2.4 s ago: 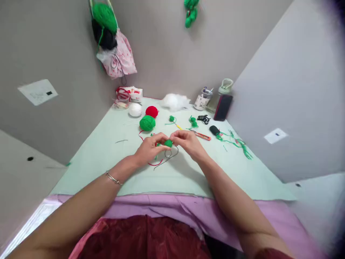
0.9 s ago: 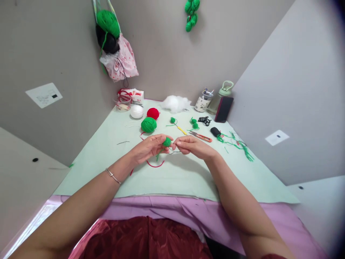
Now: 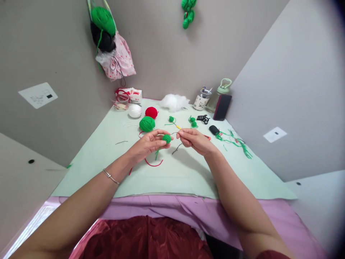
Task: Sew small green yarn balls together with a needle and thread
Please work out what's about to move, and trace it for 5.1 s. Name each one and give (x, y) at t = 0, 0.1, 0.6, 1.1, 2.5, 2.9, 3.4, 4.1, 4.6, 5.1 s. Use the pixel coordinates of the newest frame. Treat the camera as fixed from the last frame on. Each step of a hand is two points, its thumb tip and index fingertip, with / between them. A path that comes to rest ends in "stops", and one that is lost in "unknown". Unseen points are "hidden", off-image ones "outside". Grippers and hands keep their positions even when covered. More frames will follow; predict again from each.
small green crocheted ball: (167, 139) (166, 138) (164, 137) (161, 133) (161, 136) (163, 140) (165, 140) (159, 139) (162, 140) (157, 143)
needle with dark thread: (176, 133) (176, 132) (170, 143) (175, 140) (166, 139) (173, 134) (174, 132) (174, 132) (172, 134) (168, 139)
left hand: (167, 142)/(169, 135) (167, 143)/(168, 135) (166, 142)/(165, 134) (163, 137)/(160, 129) (160, 141)/(163, 134) (164, 146)/(168, 137) (167, 143)/(168, 136) (161, 131)/(164, 138) (163, 133)/(165, 137) (167, 141)/(170, 142)
right hand: (179, 132)/(178, 138) (179, 131)/(177, 137) (173, 142)/(171, 150) (177, 130)/(172, 132) (166, 139)/(166, 143) (175, 133)/(174, 137) (178, 130)/(178, 134) (177, 131)/(175, 137) (174, 132)/(173, 137) (169, 137)/(168, 142)

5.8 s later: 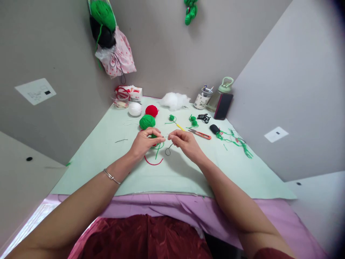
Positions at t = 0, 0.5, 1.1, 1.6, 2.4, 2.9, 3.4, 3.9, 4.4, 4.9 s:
small green crocheted ball: (154, 137) (153, 136) (149, 133) (155, 137) (152, 139) (153, 139) (152, 135) (149, 132) (157, 130) (160, 131)
needle with dark thread: (167, 138) (166, 137) (173, 132) (172, 134) (162, 139) (167, 139) (166, 138) (172, 131) (172, 130) (169, 138)
left hand: (166, 139)/(161, 139) (166, 137)/(159, 137) (162, 134)/(161, 133) (168, 140)/(168, 133) (162, 131)/(161, 133) (166, 140)/(164, 141) (165, 136)/(158, 137) (160, 131)/(155, 130) (156, 126)/(160, 125) (161, 128)/(158, 130)
right hand: (170, 137)/(169, 141) (170, 137)/(169, 142) (177, 131)/(176, 135) (174, 134)/(173, 138) (164, 143)/(160, 146) (170, 137)/(169, 141) (169, 137)/(168, 142) (175, 132)/(174, 137) (176, 131)/(171, 130) (168, 138)/(170, 142)

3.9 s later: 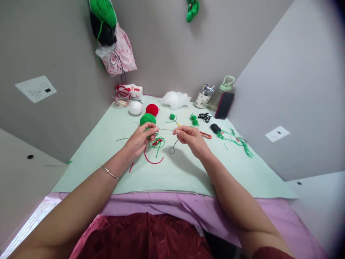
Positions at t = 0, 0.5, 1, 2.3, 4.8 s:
small green crocheted ball: (149, 130) (158, 128) (160, 130) (162, 132) (166, 137)
needle with dark thread: (172, 130) (173, 128) (169, 137) (168, 136) (168, 142)
left hand: (160, 129)/(155, 129) (156, 124)/(161, 124) (161, 127)/(159, 128) (166, 136)/(163, 129) (168, 140)/(165, 135)
right hand: (176, 131)/(174, 136) (177, 130)/(172, 129) (169, 137)/(170, 141) (169, 139)/(167, 139) (167, 143)/(168, 140)

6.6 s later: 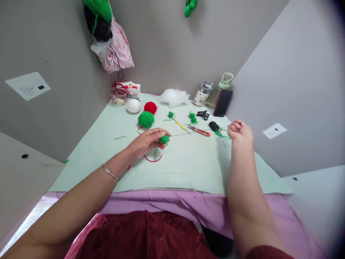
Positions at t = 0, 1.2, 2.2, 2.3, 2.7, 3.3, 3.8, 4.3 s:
small green crocheted ball: (164, 140) (165, 137) (159, 126) (159, 127) (161, 127) (162, 128) (162, 129) (164, 136)
needle with dark thread: (227, 127) (173, 132) (168, 129) (171, 134) (166, 135) (165, 136) (166, 135) (168, 135)
left hand: (166, 133)/(170, 136) (167, 140)/(166, 135) (161, 130)/(159, 122) (162, 131)/(160, 123) (162, 131)/(161, 124) (164, 132)/(160, 127) (164, 132)/(160, 128) (166, 140)/(167, 135)
right hand: (233, 117)/(241, 122) (175, 130)/(172, 134) (174, 131)/(168, 130) (174, 131)/(167, 130) (168, 138)/(168, 142) (167, 138)/(167, 144) (164, 136)/(169, 138) (168, 135)/(169, 136)

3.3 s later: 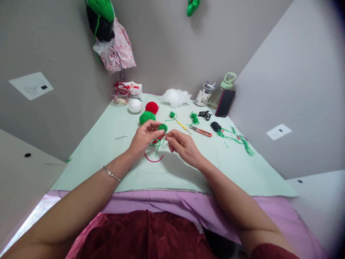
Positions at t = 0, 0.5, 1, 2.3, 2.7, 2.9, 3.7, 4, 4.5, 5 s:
small green crocheted ball: (163, 128) (163, 129) (165, 136) (161, 129) stops
needle with dark thread: (166, 136) (167, 135) (169, 135) (165, 137) (166, 134) (165, 135) (173, 133) (171, 133) (170, 134) (167, 135)
left hand: (165, 132)/(161, 127) (165, 132)/(161, 128) (167, 140)/(168, 135) (165, 134)/(164, 126) (164, 132)/(163, 126) (164, 134)/(162, 128) (163, 129)/(163, 125) (163, 129)/(163, 126) stops
right hand: (168, 138)/(168, 144) (165, 136)/(170, 138) (170, 135)/(171, 136) (168, 132)/(167, 137) (167, 134)/(163, 139) (166, 136)/(163, 141) (176, 132)/(175, 135) (175, 135)/(172, 138) (173, 136)/(171, 140) (167, 136)/(169, 138)

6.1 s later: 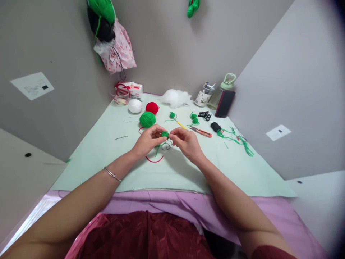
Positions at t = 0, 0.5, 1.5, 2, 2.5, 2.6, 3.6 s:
needle with dark thread: (169, 135) (210, 119) (174, 135) (173, 136) stops
right hand: (168, 136)/(169, 138) (228, 107)/(227, 112) (178, 135)/(175, 138) (178, 136)/(175, 140) (175, 136)/(174, 139) (174, 136)/(174, 138) (174, 136)/(173, 135)

